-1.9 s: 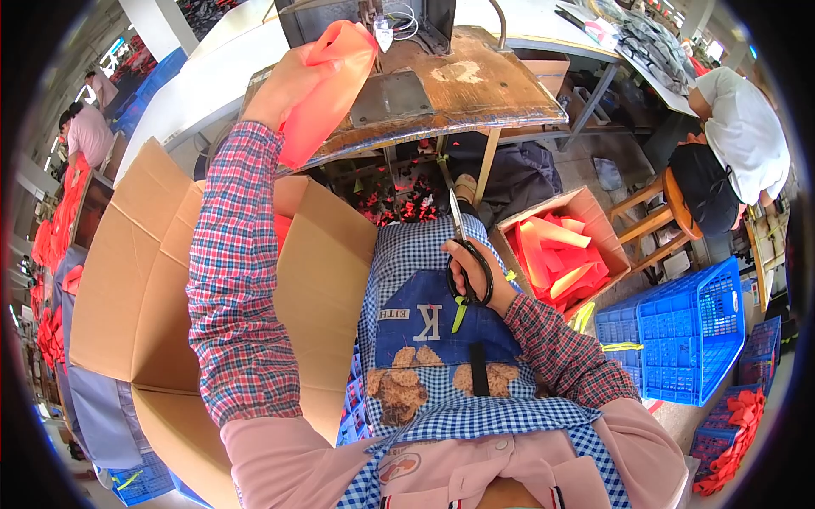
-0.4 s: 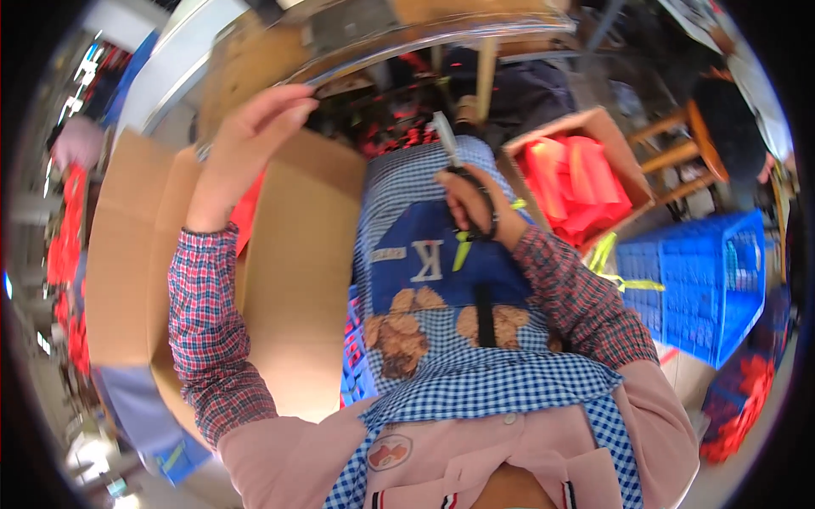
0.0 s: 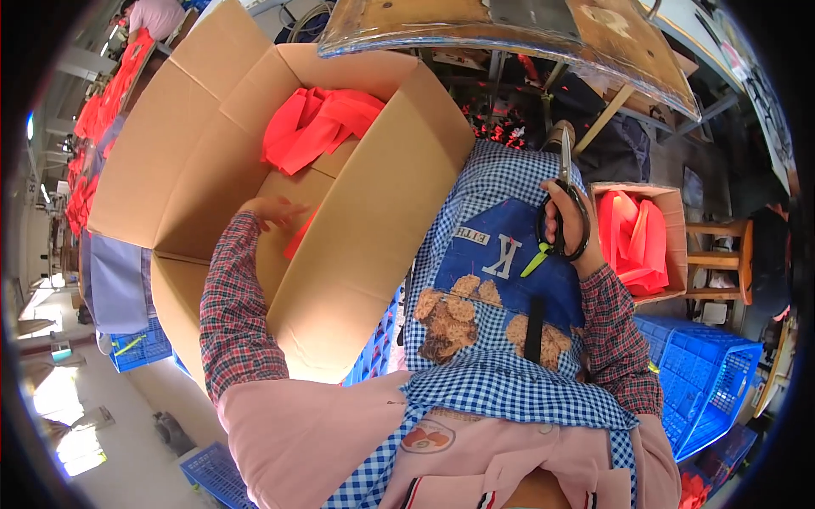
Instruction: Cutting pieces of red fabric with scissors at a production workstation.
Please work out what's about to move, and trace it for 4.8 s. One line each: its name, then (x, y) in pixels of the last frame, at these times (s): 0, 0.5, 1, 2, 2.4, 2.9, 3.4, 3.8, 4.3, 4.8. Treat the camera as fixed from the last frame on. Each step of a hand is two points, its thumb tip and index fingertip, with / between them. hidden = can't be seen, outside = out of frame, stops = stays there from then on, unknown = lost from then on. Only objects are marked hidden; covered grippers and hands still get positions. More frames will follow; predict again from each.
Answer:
black-handled scissors: (564, 195) (561, 193) (556, 194) (555, 175) (537, 202) (533, 201) (531, 200) (528, 202) (560, 193) (549, 193)
red fabric piece: (299, 238) (291, 196) (281, 131) (487, 219) (476, 191) (472, 197) (459, 193) (451, 193) (434, 83) outside
left hand: (298, 211)/(287, 213) (332, 204)/(341, 207) (265, 117)/(271, 109) (519, 210)/(517, 184) (505, 169)/(496, 146) (504, 178)/(497, 157) (496, 175)/(493, 157) (492, 182)/(490, 167) (449, 49)/(456, 48) outside
right hand: (546, 185)/(538, 188) (548, 184)/(537, 188) (542, 185)/(534, 188) (525, 166)/(543, 145) (519, 198)/(519, 186) (513, 198)/(512, 186) (514, 202)/(511, 192) (511, 199)/(511, 206) (553, 175)/(535, 189) (538, 183)/(525, 193)

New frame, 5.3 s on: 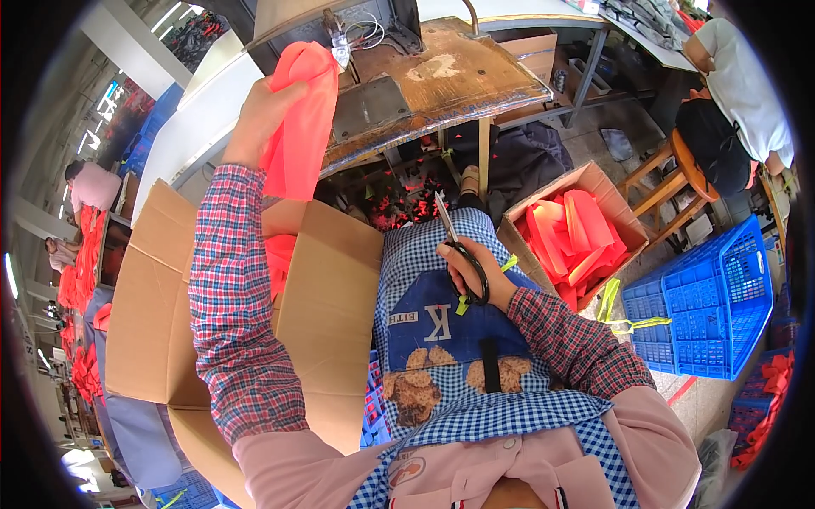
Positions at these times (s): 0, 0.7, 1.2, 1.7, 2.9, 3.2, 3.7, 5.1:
black-handled scissors: (457, 248) (455, 249) (455, 250) (463, 249) (460, 227) (457, 230) (462, 221) (446, 261)
red fabric piece: (302, 121) (328, 171) (566, 235) hidden hidden hidden hidden hidden
red fabric piece: hidden hidden hidden (280, 270) (418, 262) (417, 269) (404, 288) (389, 279)
left hand: (304, 84)/(306, 82) (340, 128)/(341, 122) (323, 131)/(333, 114) (288, 255)/(292, 269) (383, 252)/(375, 232) (404, 252)/(405, 240) (415, 270)/(413, 253) (398, 253)/(399, 245)
right hand: (440, 249)/(444, 260) (438, 254)/(445, 264) (441, 254)/(441, 258) (447, 255)/(446, 254) (427, 242)/(419, 221) (428, 247)/(426, 222) (429, 241)/(438, 204) (426, 270)/(421, 256)

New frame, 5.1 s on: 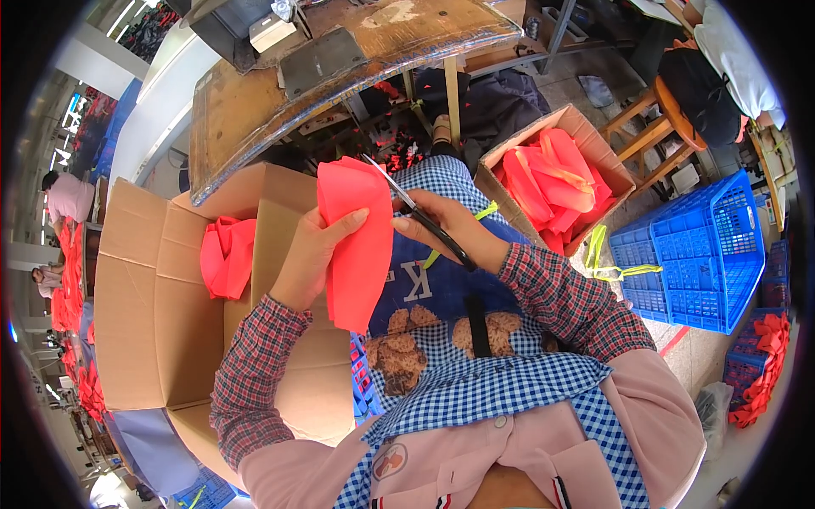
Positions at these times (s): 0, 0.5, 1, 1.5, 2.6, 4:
black-handled scissors: (418, 214) (419, 216) (419, 219) (431, 201) (429, 207) (416, 210)
red fabric piece: (357, 239) (351, 240) (349, 238) (250, 135) (245, 94) (523, 132)
left hand: (363, 211)/(365, 202) (360, 214)/(361, 210) (361, 214)/(360, 202) (254, 101)/(261, 93) (257, 53)/(262, 57) (506, 76)/(487, 54)
right hand: (396, 226)/(391, 211) (398, 228)/(396, 219) (400, 226)/(408, 235) (414, 205)/(419, 218) (412, 215)/(411, 217) (401, 221)/(401, 222)

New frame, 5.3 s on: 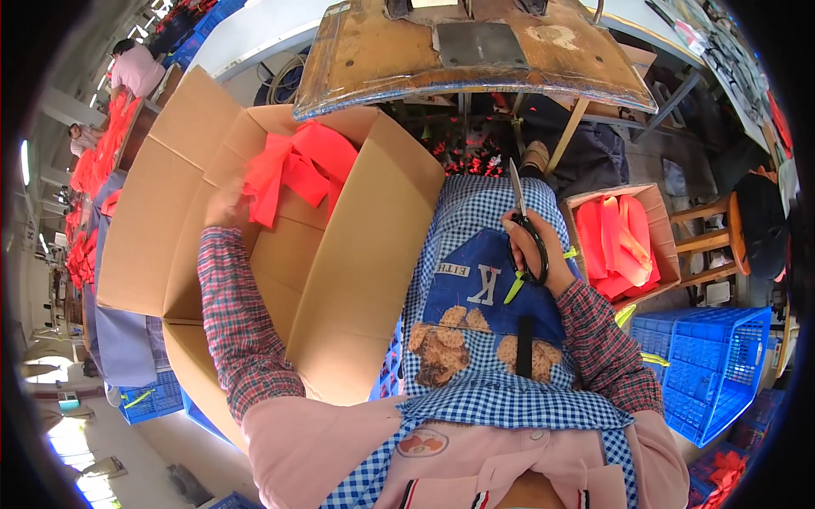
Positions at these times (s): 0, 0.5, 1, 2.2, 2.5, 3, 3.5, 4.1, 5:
black-handled scissors: hidden (554, 200) (548, 200) (516, 217) (517, 221) (516, 224) (543, 216) stops
red fabric piece: (266, 178) (489, 198) (473, 239) (461, 214) (457, 212) (456, 217) (413, 128) (416, 27) (413, 20)
left hand: (249, 172)/(251, 171) (454, 236)/(441, 222) (491, 229)/(489, 216) (475, 196)/(476, 189) (472, 197)/(472, 192) (473, 202)/(472, 197) (430, 97)/(434, 92) (440, 1)/(438, 3) outside/(433, 3)

